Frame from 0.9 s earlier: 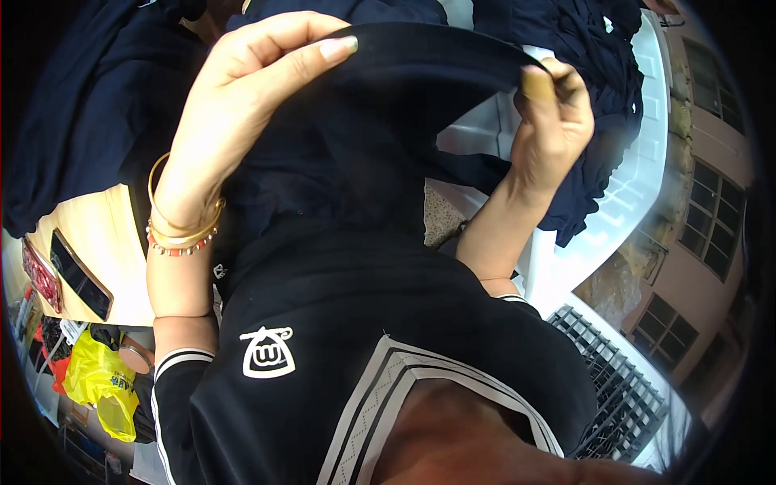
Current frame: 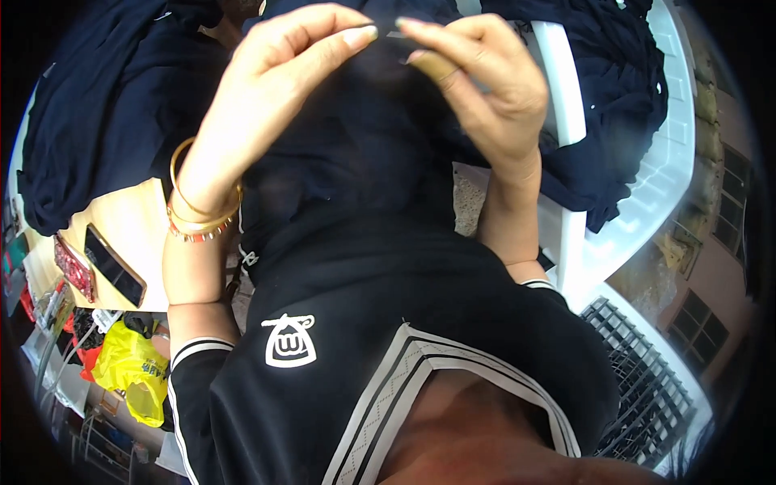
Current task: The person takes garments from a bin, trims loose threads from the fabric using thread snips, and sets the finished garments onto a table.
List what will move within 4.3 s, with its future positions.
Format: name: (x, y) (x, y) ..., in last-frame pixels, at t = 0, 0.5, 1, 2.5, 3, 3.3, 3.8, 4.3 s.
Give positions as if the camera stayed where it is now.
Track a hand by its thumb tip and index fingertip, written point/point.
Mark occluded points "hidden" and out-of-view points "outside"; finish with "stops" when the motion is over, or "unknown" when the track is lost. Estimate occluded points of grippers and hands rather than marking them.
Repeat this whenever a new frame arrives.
navy blue garment: (358, 91) (232, 83) (127, 100) stops
navy blue garment: hidden (364, 132) (364, 132) (324, 116) (321, 102) (320, 106) (328, 105) (324, 118)
metal thread snips: (415, 46) hidden hidden (366, 74) (355, 61) (351, 59) (363, 53) (357, 76)
right hand: (417, 60)/(414, 28) (506, 31)/outside (504, 40)/(522, 9) (355, 81)/(346, 47) (342, 66)/(334, 32) (342, 68)/(332, 32) (352, 67)/(342, 37) (348, 82)/(337, 52)

